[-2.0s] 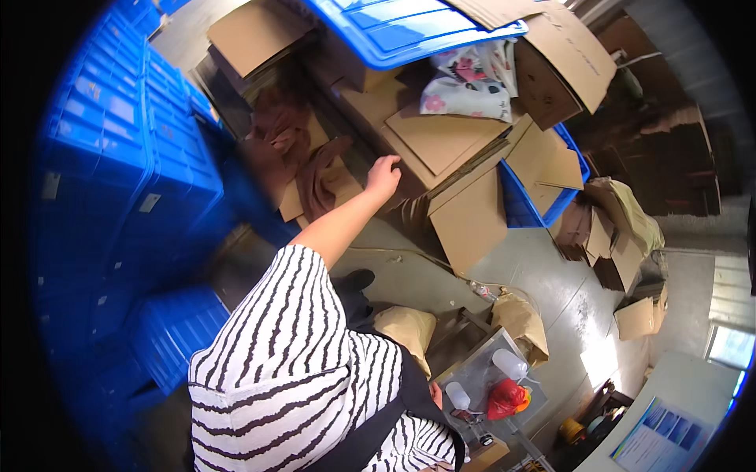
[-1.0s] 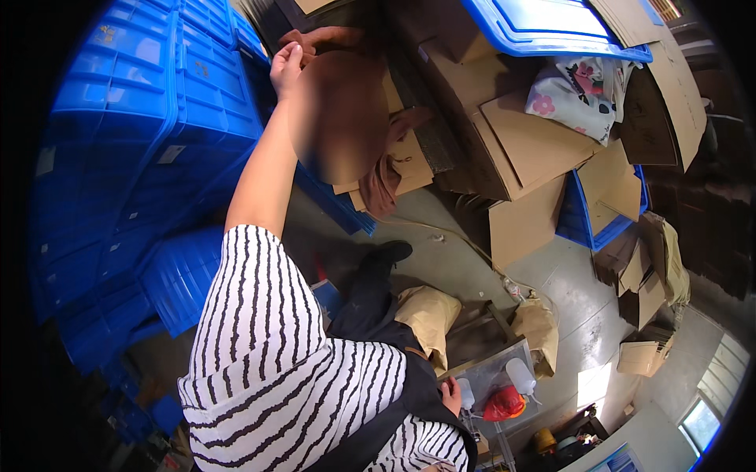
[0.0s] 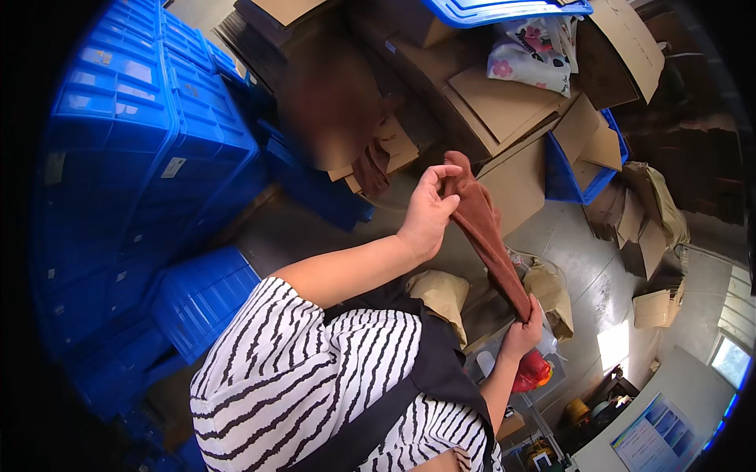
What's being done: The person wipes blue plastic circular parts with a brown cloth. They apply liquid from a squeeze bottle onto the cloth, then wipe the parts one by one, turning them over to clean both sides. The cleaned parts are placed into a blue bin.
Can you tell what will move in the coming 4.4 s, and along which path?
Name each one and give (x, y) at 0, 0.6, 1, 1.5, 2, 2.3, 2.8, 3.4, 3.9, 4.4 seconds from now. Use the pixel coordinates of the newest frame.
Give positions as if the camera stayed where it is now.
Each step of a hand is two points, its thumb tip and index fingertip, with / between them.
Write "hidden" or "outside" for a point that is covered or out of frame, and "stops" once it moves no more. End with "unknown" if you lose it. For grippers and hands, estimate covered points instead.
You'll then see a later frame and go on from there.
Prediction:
brown cloth: (482, 230) (490, 211) (471, 192) (411, 92) (356, 104) (356, 104) hidden hidden hidden hidden
brown cloth: (372, 165) (380, 127) (346, 150) (244, 161) (380, 161) (400, 143) (377, 119) (391, 124) stops
brown cloth: (315, 104) (315, 104) (315, 104) (315, 104) (315, 104) (315, 104) (315, 104) (310, 116) (362, 85) (544, 378)
left hand: (459, 202)/(459, 172) (378, 142)/(370, 135) (303, 137)/(318, 128) (220, 162)/(236, 143) (366, 168)/(367, 169) (360, 117)/(360, 120) (326, 123)/(327, 122) (289, 97)/(284, 102) (342, 72)/(354, 67) (563, 325)/(585, 329)
right hand: (526, 318)/(532, 296) (523, 233)/(523, 216) (534, 212)/(529, 197) (468, 109)/(470, 80) (387, 210)/(392, 195) (480, 216)/(474, 197) (415, 208)/(415, 178) (452, 309)/(458, 297) (444, 302)/(450, 288) (544, 354)/(595, 322)

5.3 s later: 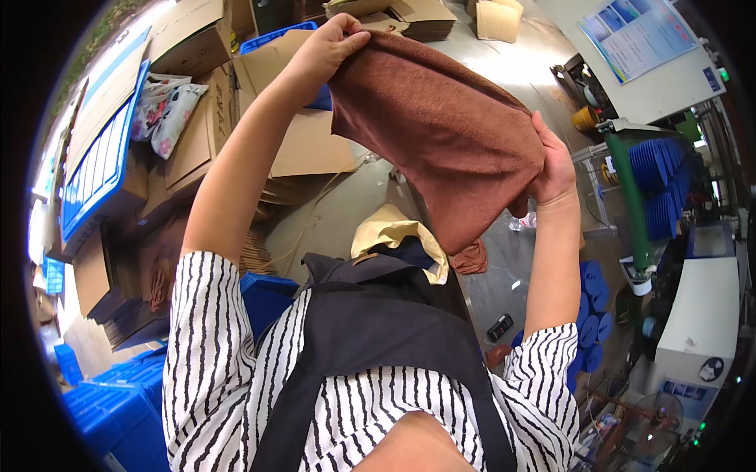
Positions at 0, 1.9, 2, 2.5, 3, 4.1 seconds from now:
brown cloth: (439, 130) (511, 285) (537, 299) (584, 306) (582, 309) (602, 288)
left hand: (369, 34)/(364, 38) (470, 224)/(489, 238) (503, 244)/(511, 252) (568, 252)/(564, 259) (568, 274)/(571, 292) (580, 227)/(587, 257)
right hand: (537, 114)/(505, 108) (553, 326)/(548, 309) (556, 331)/(555, 319) (583, 339)/(582, 328) (593, 326)/(589, 314) (615, 320)/(618, 313)

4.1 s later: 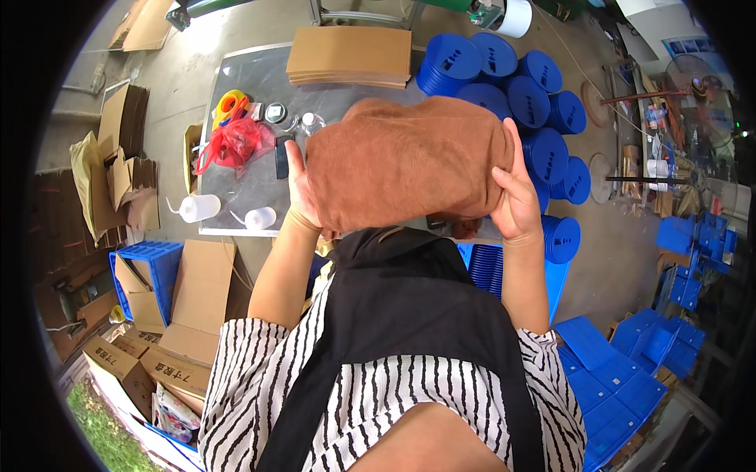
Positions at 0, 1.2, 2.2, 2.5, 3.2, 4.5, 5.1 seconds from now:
brown cloth: (408, 163) (388, 198) (388, 198) (388, 198) (388, 198) (388, 198) (397, 209)
stack of blue plastic reels: hidden outside hidden hidden hidden (417, 135) (431, 170)
stack of blue plastic reels: hidden outside outside outside outside (434, 158) (423, 157)
left hand: (287, 145)/(353, 137) outside unknown
right hand: (495, 171)/(504, 124) outside unknown

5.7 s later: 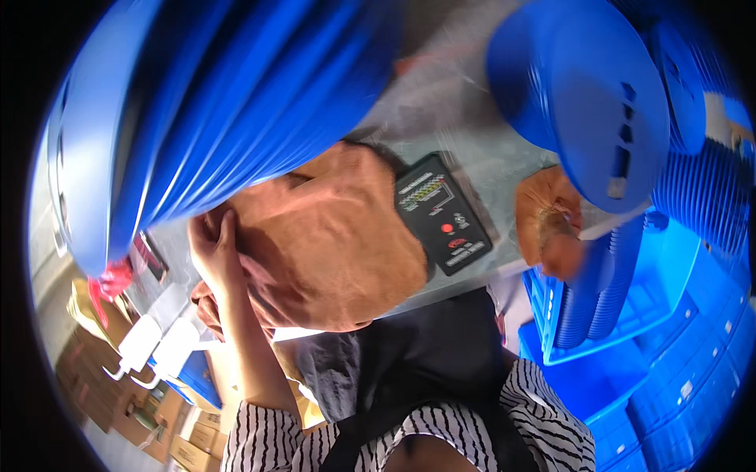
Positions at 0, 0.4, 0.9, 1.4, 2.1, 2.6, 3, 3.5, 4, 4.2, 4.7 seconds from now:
brown cloth: (325, 242) (302, 278) outside (382, 400) (467, 339) (463, 393) (459, 389) (457, 397) (501, 301) (497, 314) (476, 344)
brown cloth-wrapped wiping pad with handle: (550, 222) (550, 222) (550, 222) (549, 176) (454, 343) hidden hidden hidden hidden hidden hidden
left hand: (226, 211)/(216, 209) (219, 290)/(220, 259) outside/(337, 454) (320, 407)/(348, 374) (506, 414)/(531, 409) (440, 390)/(432, 390) (430, 381)/(419, 379) outside (552, 328)/(552, 298) (418, 321)/(392, 309) (354, 353)/(366, 336)
right hand: (482, 327)/(479, 312) (509, 299)/(505, 290) (535, 297)/(536, 295) (525, 181)/(563, 160) (486, 377)/(479, 343) (440, 425)/(435, 379) (430, 406)/(428, 379) (531, 361)/(495, 333) (546, 336)/(522, 314) (554, 333)/(532, 310) (561, 339)/(540, 314)

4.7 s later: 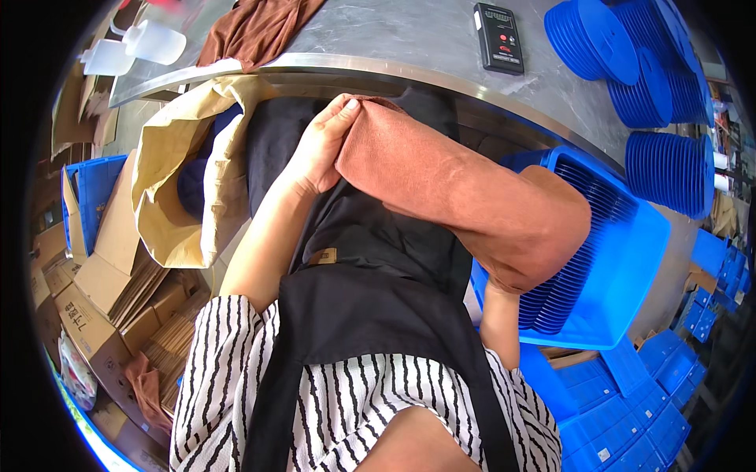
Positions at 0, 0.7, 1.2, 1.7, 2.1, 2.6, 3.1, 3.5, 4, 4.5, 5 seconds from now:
brown cloth: (467, 195) (403, 175) (438, 150) (401, 161) (392, 183) (414, 172) (404, 167) (407, 173) (409, 176) (429, 188) (424, 190)
brown cloth-wrapped wiping pad with handle: hidden (524, 292) (473, 183) (510, 193) (475, 186) (427, 172) (369, 186) (465, 191) (494, 203) (555, 235) (532, 231)
left hand: (354, 99)/(374, 99) (341, 105)/(363, 93) (391, 113)/(391, 104) (353, 172)/(360, 163) (326, 185)/(359, 199) (389, 128)/(387, 127) (366, 114)/(367, 110) (380, 131)/(382, 105) (350, 112)/(340, 92) (408, 127)/(407, 101) (346, 175)/(339, 172)
right hand: (556, 227)/(537, 193) (525, 287)/(543, 293) (498, 166)/(505, 153) (531, 189)/(531, 177) (513, 190)/(517, 170) (500, 176)/(510, 156) (508, 189)/(524, 160) (516, 187)/(494, 165) (514, 193)/(507, 179) (536, 225)/(533, 214) (515, 211)/(497, 189)

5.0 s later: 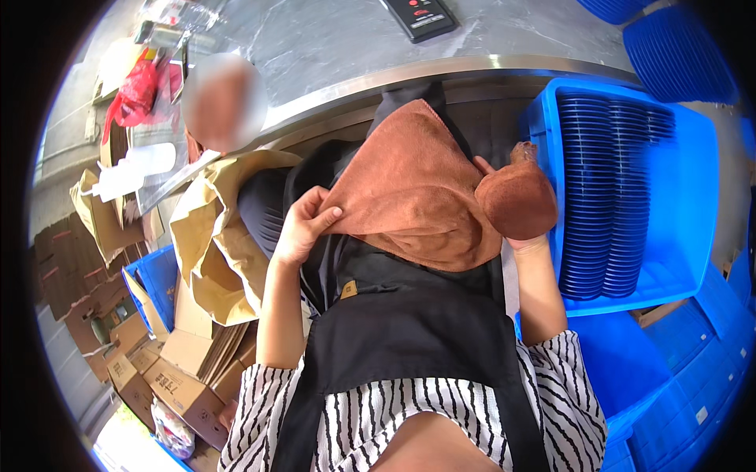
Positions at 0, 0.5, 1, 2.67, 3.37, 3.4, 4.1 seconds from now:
brown cloth: (413, 191) (415, 193) (420, 196) (394, 200) (384, 193) (387, 191) (434, 111)
brown cloth-wrapped wiping pad with handle: (517, 198) (532, 186) (527, 183) (503, 169) hidden hidden hidden
left hand: (339, 207)/(334, 205) (357, 160)/(359, 161) (348, 140)/(344, 140) (373, 145)/(365, 151) (471, 233)/(474, 210) (477, 239)/(479, 216) (480, 374)/(504, 341)
right hand: (528, 172)/(498, 157) (541, 160)/(513, 143) (538, 162)/(513, 146) (528, 151)/(492, 125) (428, 206)/(458, 176) (432, 211)/(465, 180) (441, 233)/(469, 168)

